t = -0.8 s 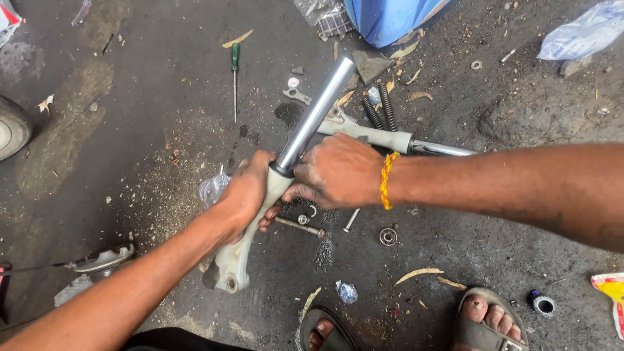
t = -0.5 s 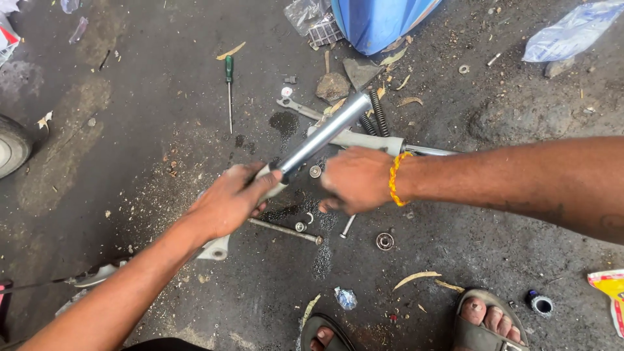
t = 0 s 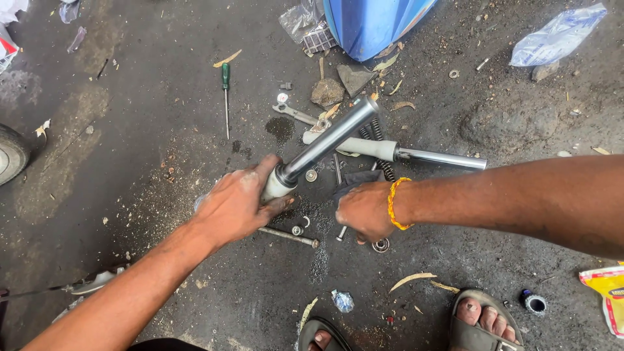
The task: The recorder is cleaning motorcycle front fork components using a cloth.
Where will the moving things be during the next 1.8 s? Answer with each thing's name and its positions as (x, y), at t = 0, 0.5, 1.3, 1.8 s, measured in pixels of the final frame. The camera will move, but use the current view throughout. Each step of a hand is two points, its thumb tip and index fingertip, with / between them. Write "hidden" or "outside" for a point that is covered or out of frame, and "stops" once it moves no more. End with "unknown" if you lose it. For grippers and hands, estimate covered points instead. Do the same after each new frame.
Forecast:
dark grey cloth: (359, 180) (360, 177) (378, 177) (389, 167)
left hand: (286, 205)/(282, 176) (274, 201)/(263, 172) (290, 205)/(279, 177) (289, 205)/(280, 177)
right hand: (366, 245)/(365, 227) (357, 225)/(358, 217) (428, 165)/(425, 146) (421, 126)/(432, 125)

